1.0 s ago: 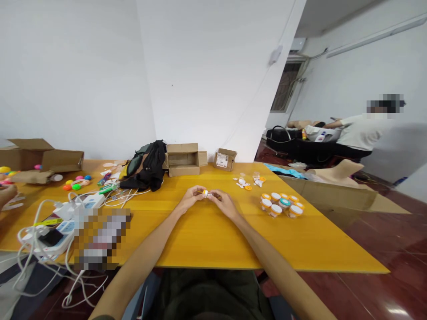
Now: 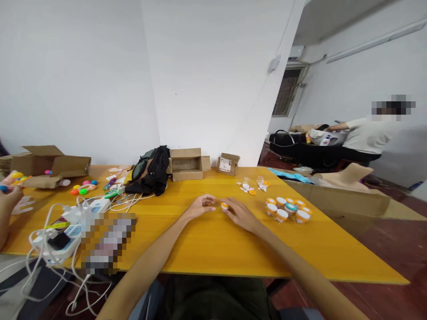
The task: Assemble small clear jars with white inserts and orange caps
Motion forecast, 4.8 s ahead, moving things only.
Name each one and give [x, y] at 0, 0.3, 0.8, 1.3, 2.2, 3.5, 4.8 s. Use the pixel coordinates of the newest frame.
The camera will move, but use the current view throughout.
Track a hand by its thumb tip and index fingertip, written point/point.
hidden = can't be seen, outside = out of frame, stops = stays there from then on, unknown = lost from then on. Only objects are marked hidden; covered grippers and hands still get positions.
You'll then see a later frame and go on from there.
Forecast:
assembled clear jar with orange cap: [224, 206] [258, 206] [265, 206] stops
left hand: [218, 210]/[215, 201] [217, 210]/[216, 204] [211, 201]/[211, 201] [211, 200]/[210, 200] [195, 190]/[196, 191] [204, 204]/[208, 203] [204, 205]/[211, 201]
right hand: [224, 208]/[217, 201] [255, 207]/[252, 203] [231, 179]/[238, 172] [232, 183]/[234, 182] [195, 203]/[194, 201] [211, 198]/[207, 202] [212, 202]/[205, 200]

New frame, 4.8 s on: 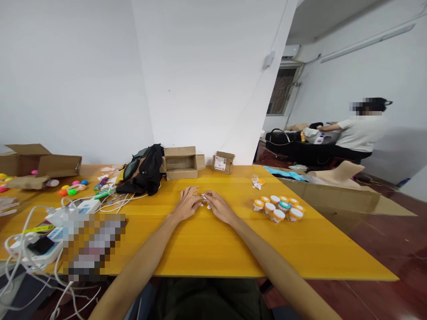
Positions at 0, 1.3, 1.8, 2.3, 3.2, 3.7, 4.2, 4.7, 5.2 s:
left hand: [198, 204]/[205, 200] [199, 206]/[200, 207] [190, 196]/[194, 196] [189, 195]/[189, 195] [194, 204]/[193, 199] stops
right hand: [207, 201]/[199, 199] [206, 202]/[206, 204] [211, 201]/[208, 203] [211, 204]/[208, 204] [214, 201]/[211, 198] [211, 203]/[209, 201] [211, 204]/[206, 201] [207, 205]/[206, 200] [207, 209]/[205, 208]

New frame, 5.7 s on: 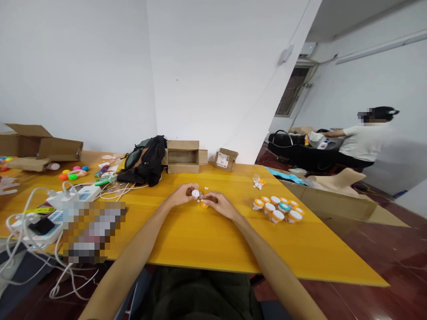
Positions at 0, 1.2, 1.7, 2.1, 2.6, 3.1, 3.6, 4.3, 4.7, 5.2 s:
left hand: [196, 198]/[197, 194] [204, 198]/[208, 195] [203, 197]/[206, 194] [197, 198]/[197, 194] [192, 196]/[195, 193] [198, 201]/[200, 204] [183, 185]/[189, 184] [197, 200]/[199, 202] [200, 202]/[201, 203] [204, 209]/[202, 205]
right hand: [202, 202]/[201, 201] [205, 196]/[202, 200] [209, 195]/[206, 200] [212, 197]/[206, 200] [212, 196]/[207, 199] [202, 206]/[201, 205] [208, 196]/[203, 198] [203, 199]/[199, 200] stops

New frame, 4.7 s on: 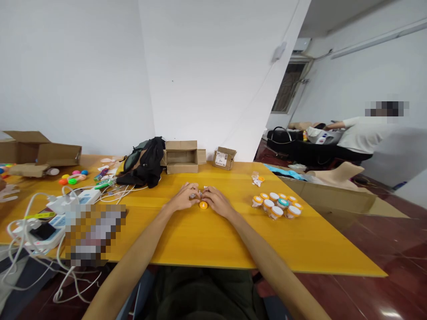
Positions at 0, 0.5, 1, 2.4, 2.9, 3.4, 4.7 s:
right hand: [202, 199]/[199, 201] [204, 198]/[202, 201] [202, 202]/[202, 204] [204, 199]/[202, 201] [200, 205]/[198, 203] [199, 210]/[197, 200] [199, 209]/[198, 199]

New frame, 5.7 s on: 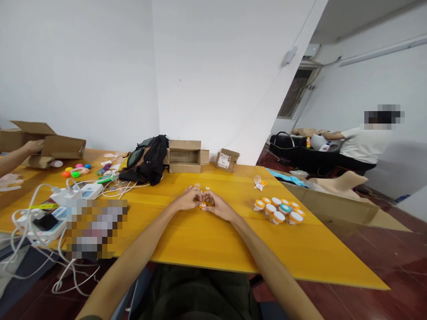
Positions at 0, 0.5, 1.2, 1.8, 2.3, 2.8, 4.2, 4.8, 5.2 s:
left hand: [200, 203]/[201, 205] [192, 193]/[195, 192] [196, 195]/[200, 195] [202, 208]/[202, 206] stops
right hand: [200, 209]/[200, 199] [200, 210]/[200, 198] [213, 196]/[210, 197] [209, 197]/[205, 200] [203, 201]/[201, 205] [205, 204]/[199, 205] [202, 202]/[199, 204] stops

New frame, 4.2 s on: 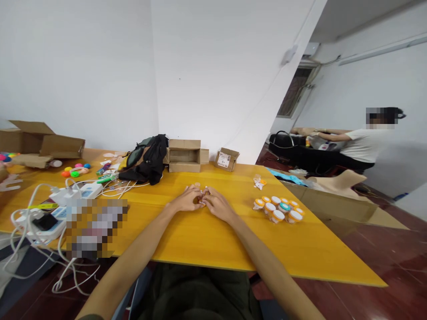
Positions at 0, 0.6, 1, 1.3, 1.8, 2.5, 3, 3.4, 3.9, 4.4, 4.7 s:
left hand: [204, 206]/[202, 204] [203, 205]/[201, 204] [203, 206]/[201, 204] [203, 205]/[201, 204] [202, 206]/[203, 204] [194, 192]/[197, 192] [193, 195]/[192, 192] [190, 202]/[190, 193] [188, 200]/[184, 197] [190, 195]/[187, 193] [192, 198]/[192, 194]
right hand: [202, 201]/[199, 203] [201, 201]/[199, 203] [201, 201]/[200, 203] [201, 201]/[199, 202] [211, 196]/[208, 195] [207, 198]/[198, 195] [207, 195]/[201, 193] [208, 196]/[202, 195] [211, 192]/[204, 190] [209, 194]/[203, 188] [208, 194]/[201, 191]

